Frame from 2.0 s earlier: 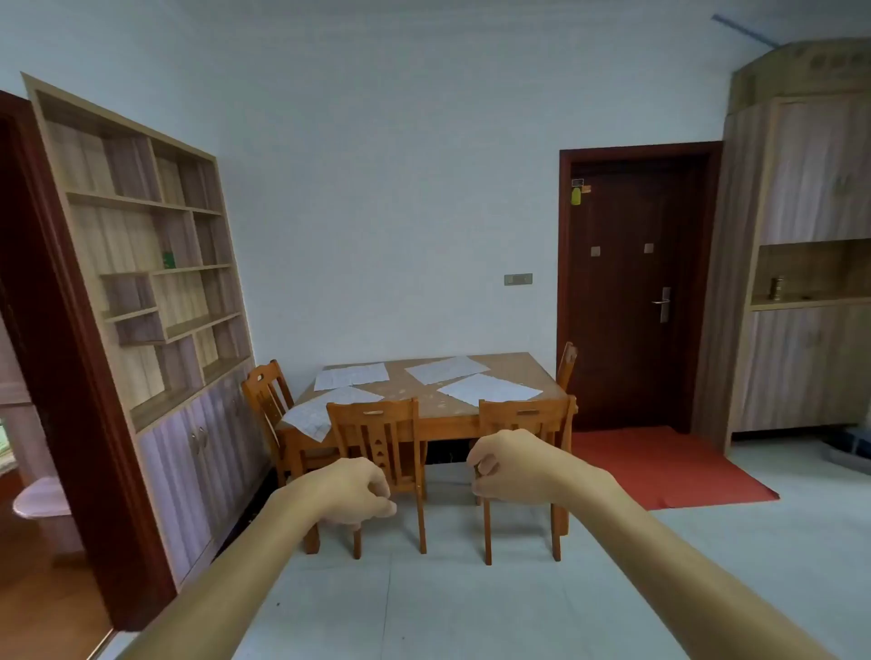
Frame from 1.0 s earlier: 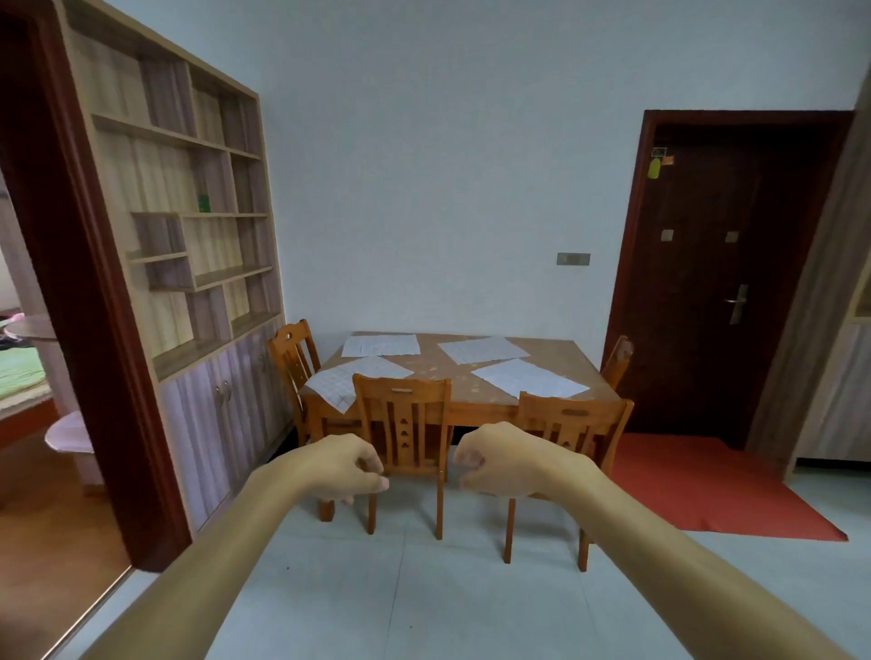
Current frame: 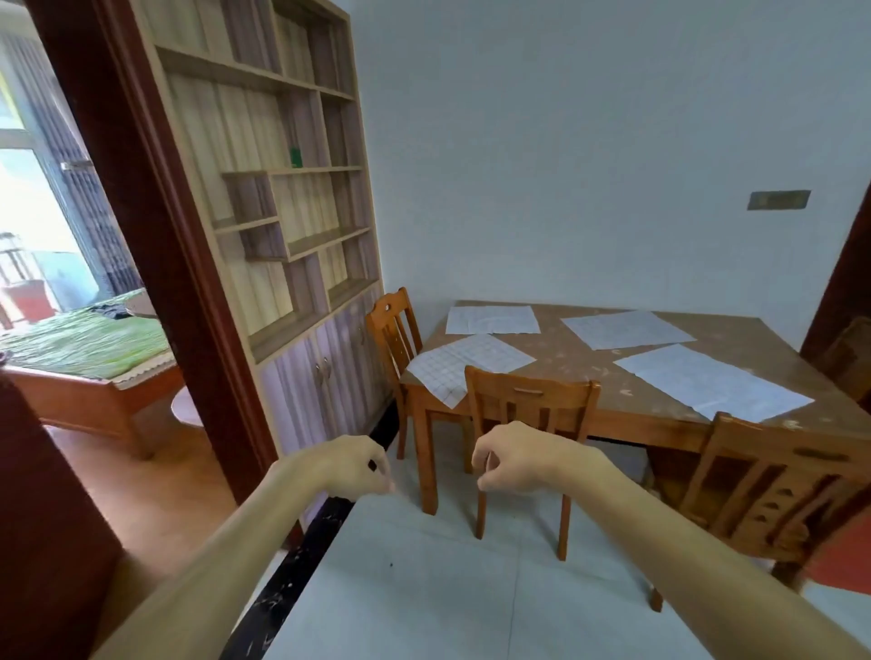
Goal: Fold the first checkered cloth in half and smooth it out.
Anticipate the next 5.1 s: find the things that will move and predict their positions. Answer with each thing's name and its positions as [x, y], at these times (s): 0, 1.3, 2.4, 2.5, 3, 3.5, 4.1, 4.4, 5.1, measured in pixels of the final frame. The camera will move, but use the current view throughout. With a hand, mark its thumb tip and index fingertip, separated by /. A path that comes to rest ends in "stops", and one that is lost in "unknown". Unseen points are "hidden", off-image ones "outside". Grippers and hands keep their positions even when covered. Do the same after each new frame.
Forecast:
white cloth with black grid: [463, 365] [463, 365] [463, 365] [463, 365] [467, 365] [463, 356] [463, 344] [471, 344] [472, 360]
left hand: [394, 486]/[390, 474] [391, 322]/[388, 325] [421, 330]/[422, 334] [425, 338]/[426, 341] [417, 379]/[429, 371] [432, 353]/[430, 354] [427, 322]/[435, 332] [430, 327]/[438, 330] [453, 334]/[445, 336]
right hand: [480, 481]/[473, 465] [433, 323]/[432, 322] [443, 334]/[442, 333] [444, 343]/[444, 341] [440, 369]/[439, 367] [424, 358]/[442, 353] [454, 344]/[460, 339] [473, 337]/[478, 340] [492, 362]/[505, 367]

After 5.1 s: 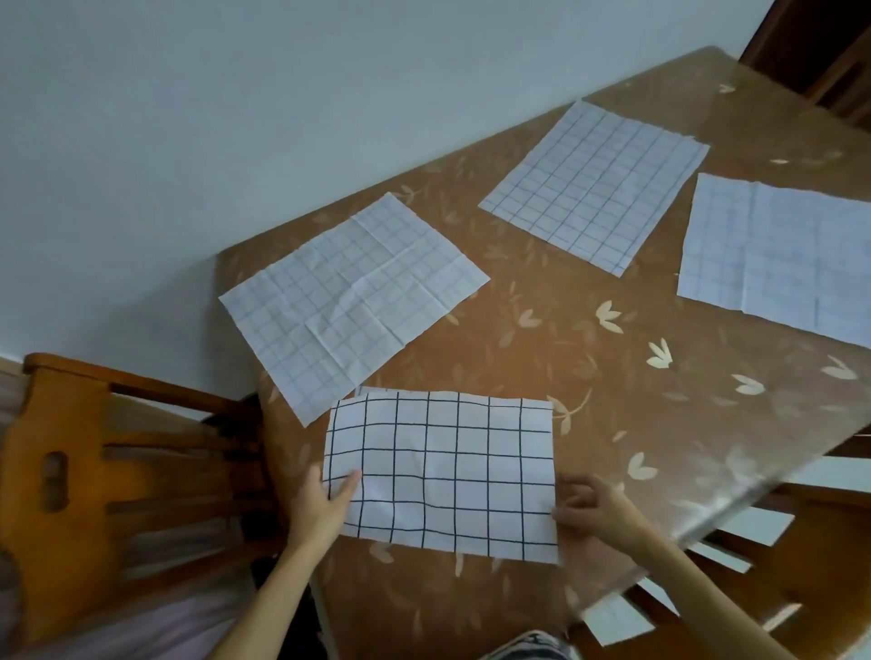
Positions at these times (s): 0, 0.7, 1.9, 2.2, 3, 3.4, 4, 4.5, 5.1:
white cloth with black grid: [441, 472] [451, 475] [435, 493] [408, 504] [410, 571] stops
left hand: [363, 471]/[328, 460] [346, 524]/[333, 499] [476, 608]/[458, 543] [424, 594]/[433, 586] [329, 659]/[321, 640] outside/[330, 629] outside/[381, 624] [329, 641]/[304, 623] [318, 625]/[314, 626]
right hand: [553, 517]/[563, 486] [544, 549]/[544, 537] [495, 585]/[529, 511] [438, 636]/[487, 527] [452, 570]/[450, 568] [448, 561]/[450, 507] [437, 610]/[436, 550] [430, 633]/[420, 593] outside/[396, 650]

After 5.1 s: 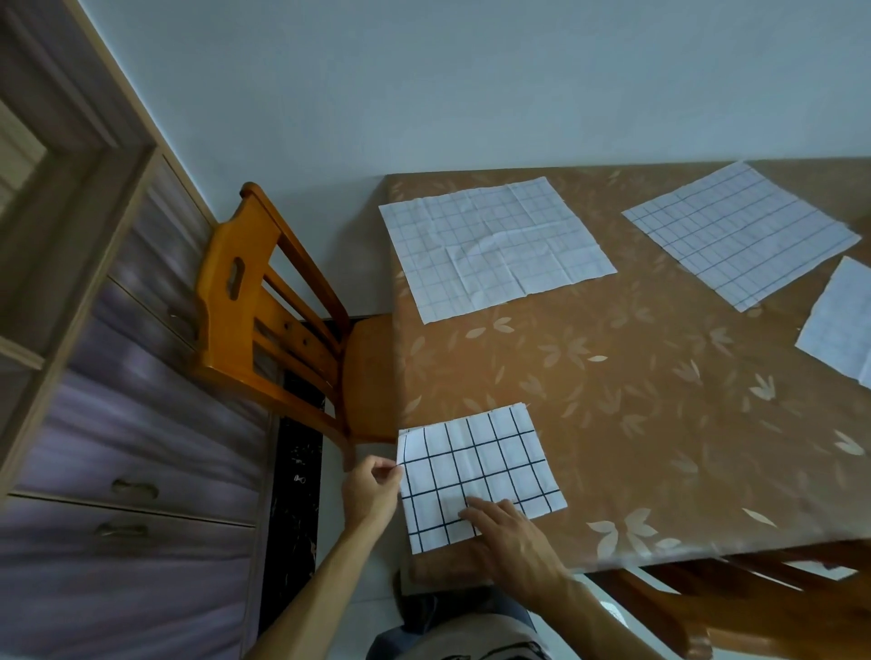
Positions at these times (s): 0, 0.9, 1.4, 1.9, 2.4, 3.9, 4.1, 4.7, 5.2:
white cloth with black grid: [476, 474] [475, 457] [451, 461] [441, 469] [453, 468] [460, 475] stops
left hand: [399, 469]/[397, 468] [387, 463]/[387, 464] [379, 465]/[373, 451] [373, 486]/[375, 488] [395, 494]/[397, 494] [410, 503]/[410, 507] [411, 500]/[400, 504] [446, 516]/[453, 481] [436, 505]/[412, 461]
right hand: [476, 546]/[460, 515] [468, 526]/[462, 517] [467, 528]/[455, 516] [480, 496]/[472, 494] [496, 557]/[476, 512] [515, 484]/[520, 465] [513, 480]/[519, 461] [487, 494]/[486, 461] [496, 505]/[495, 466]

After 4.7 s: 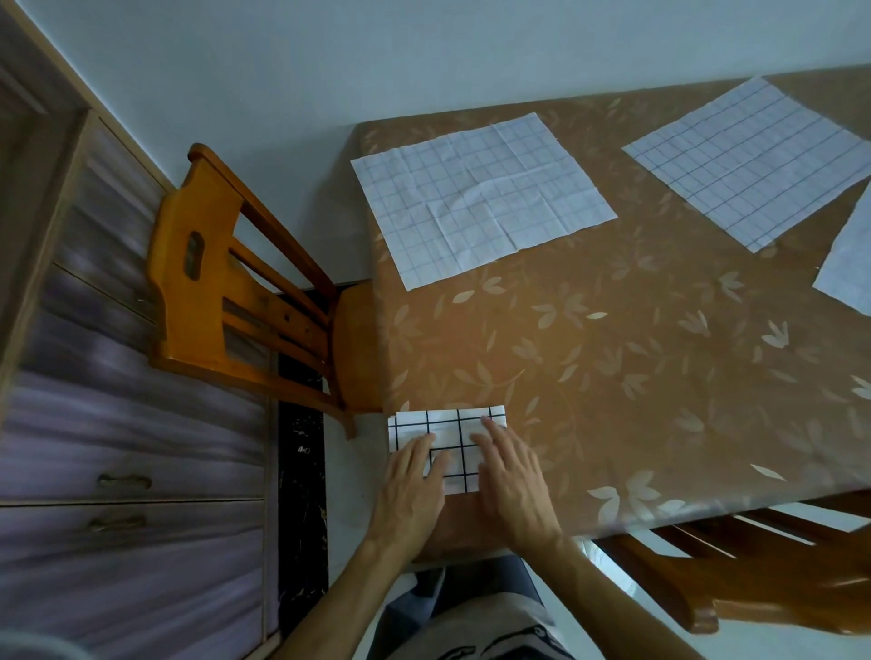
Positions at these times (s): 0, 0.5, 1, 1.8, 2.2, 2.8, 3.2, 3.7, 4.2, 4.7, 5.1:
white cloth with black grid: [449, 449] [451, 450] [450, 454] [462, 431] [466, 450] [473, 456] [469, 451] stops
left hand: [441, 492]/[446, 456] [428, 483]/[402, 439] [401, 466]/[387, 472] [442, 487]/[454, 458] [442, 494]/[456, 484] [432, 473]/[433, 469] [430, 468]/[425, 446] [436, 448]/[424, 447] [436, 486]/[446, 458] [410, 493]/[416, 458] [436, 484]/[439, 455]
right hand: [481, 468]/[479, 434] [491, 479]/[489, 438] [502, 478]/[513, 455] [469, 487]/[470, 495] [517, 490]/[492, 452] [497, 475]/[502, 445] [503, 455]/[514, 429] [505, 454]/[520, 429] [484, 476]/[475, 440] [456, 492]/[467, 443] [457, 492]/[462, 447]

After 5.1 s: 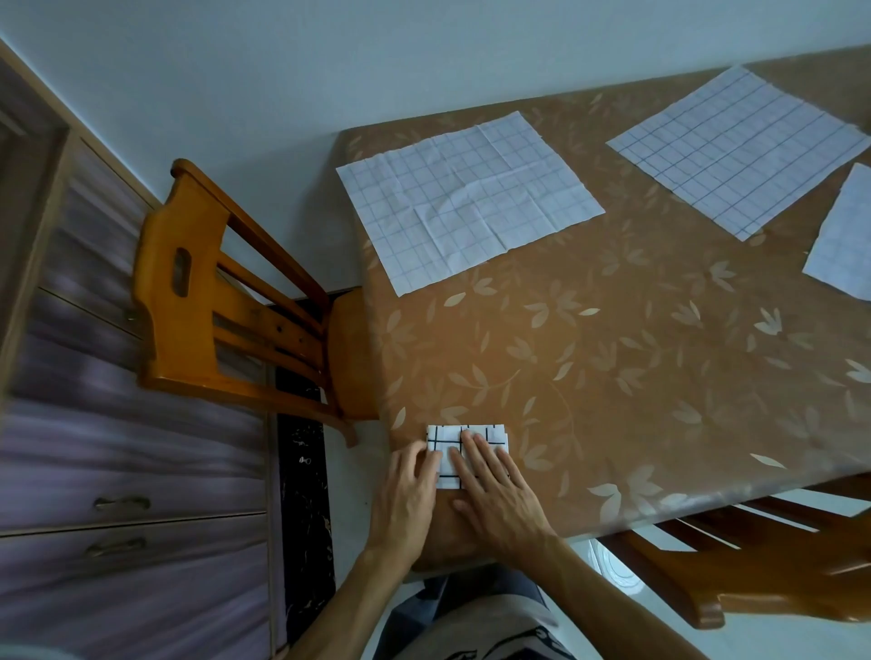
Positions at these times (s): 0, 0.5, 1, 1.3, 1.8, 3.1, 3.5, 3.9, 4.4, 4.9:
white cloth with black grid: [465, 456] [463, 455] [466, 455] [467, 455] [470, 456] [465, 460] [464, 460] [465, 454] [465, 431] [468, 433]
left hand: [435, 490]/[438, 461] [434, 483]/[446, 436] [438, 484]/[416, 460] [439, 495]/[426, 493] [446, 484]/[430, 474] [435, 485]/[445, 461] [440, 485]/[438, 454] [443, 478]/[436, 462] [459, 461]/[458, 424] [454, 459]/[451, 423]
right hand: [457, 497]/[460, 452] [462, 476]/[463, 440] [501, 463]/[513, 441] [497, 480]/[515, 474] [496, 480]/[516, 474] [495, 480]/[507, 458] [503, 487]/[502, 446] [505, 473]/[506, 452] [479, 470]/[468, 434] [494, 463]/[490, 430]

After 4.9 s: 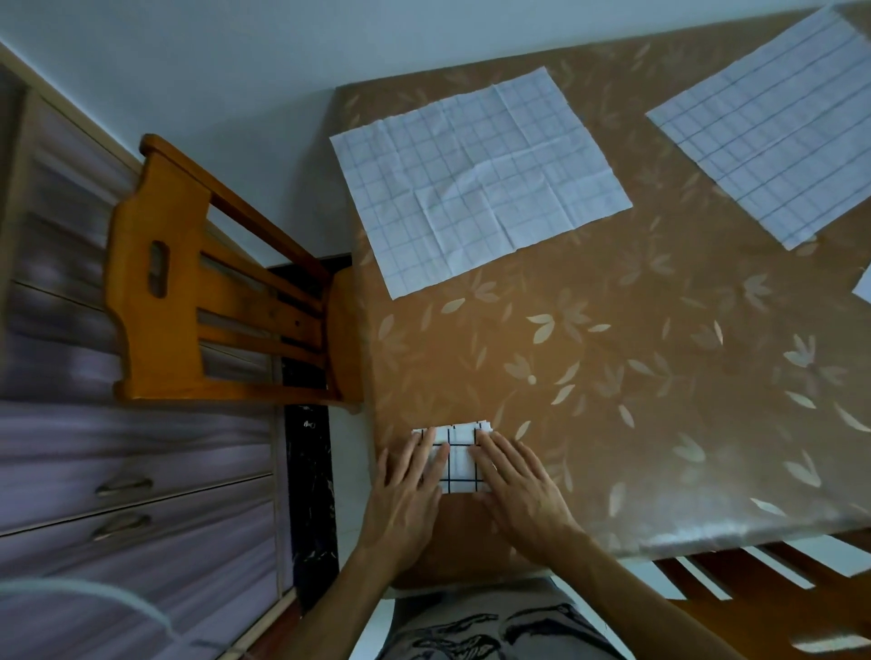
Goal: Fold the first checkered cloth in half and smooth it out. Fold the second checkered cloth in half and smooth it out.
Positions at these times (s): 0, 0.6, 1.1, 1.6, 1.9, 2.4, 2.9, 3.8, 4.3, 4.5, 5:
creased white checkered cloth: [475, 180] [475, 180] [484, 174] [479, 194] [489, 255] [555, 376] [628, 434] [645, 400] [649, 390] stops
left hand: [439, 485]/[439, 443] [414, 312]/[417, 296] [408, 270]/[404, 269] [462, 282]/[442, 274] [426, 357]/[432, 325] [440, 459]/[437, 468] [494, 532]/[500, 514] [565, 429]/[543, 406] [590, 410]/[561, 376] [569, 387]/[556, 405] [585, 397]/[572, 362]
right hand: [480, 492]/[479, 452] [468, 304]/[459, 281] [430, 276]/[433, 264] [467, 289]/[461, 281] [536, 350]/[516, 341] [668, 495]/[664, 476] [799, 556]/[798, 553] [773, 356]/[798, 377] [786, 373]/[771, 361] [791, 388]/[795, 383] [774, 363]/[763, 363]

